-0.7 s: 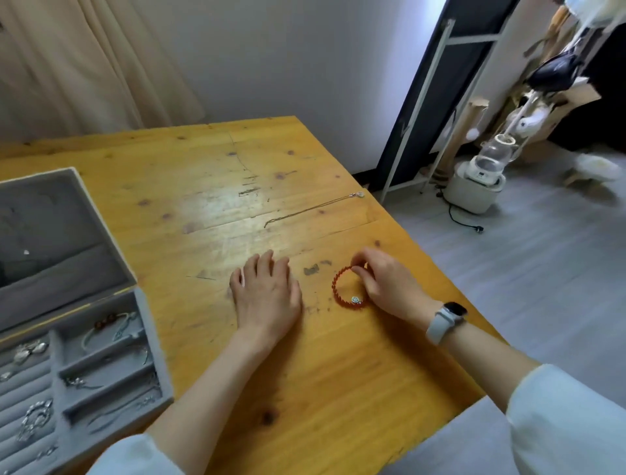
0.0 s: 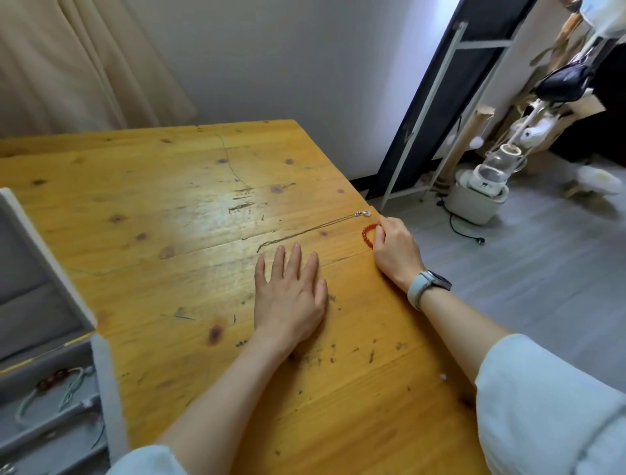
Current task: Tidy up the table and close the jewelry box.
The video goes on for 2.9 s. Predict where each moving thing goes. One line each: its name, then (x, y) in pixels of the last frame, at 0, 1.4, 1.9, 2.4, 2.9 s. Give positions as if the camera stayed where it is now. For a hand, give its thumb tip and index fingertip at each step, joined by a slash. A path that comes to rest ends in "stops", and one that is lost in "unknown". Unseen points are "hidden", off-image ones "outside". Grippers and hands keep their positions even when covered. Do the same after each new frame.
red beaded bracelet: (373, 235) (367, 255) stops
gray jewelry box: (47, 367) (86, 393) (93, 363) (94, 347) (51, 308)
left hand: (323, 274)/(315, 244) outside outside outside outside
right hand: (379, 224)/(377, 218) outside outside outside outside

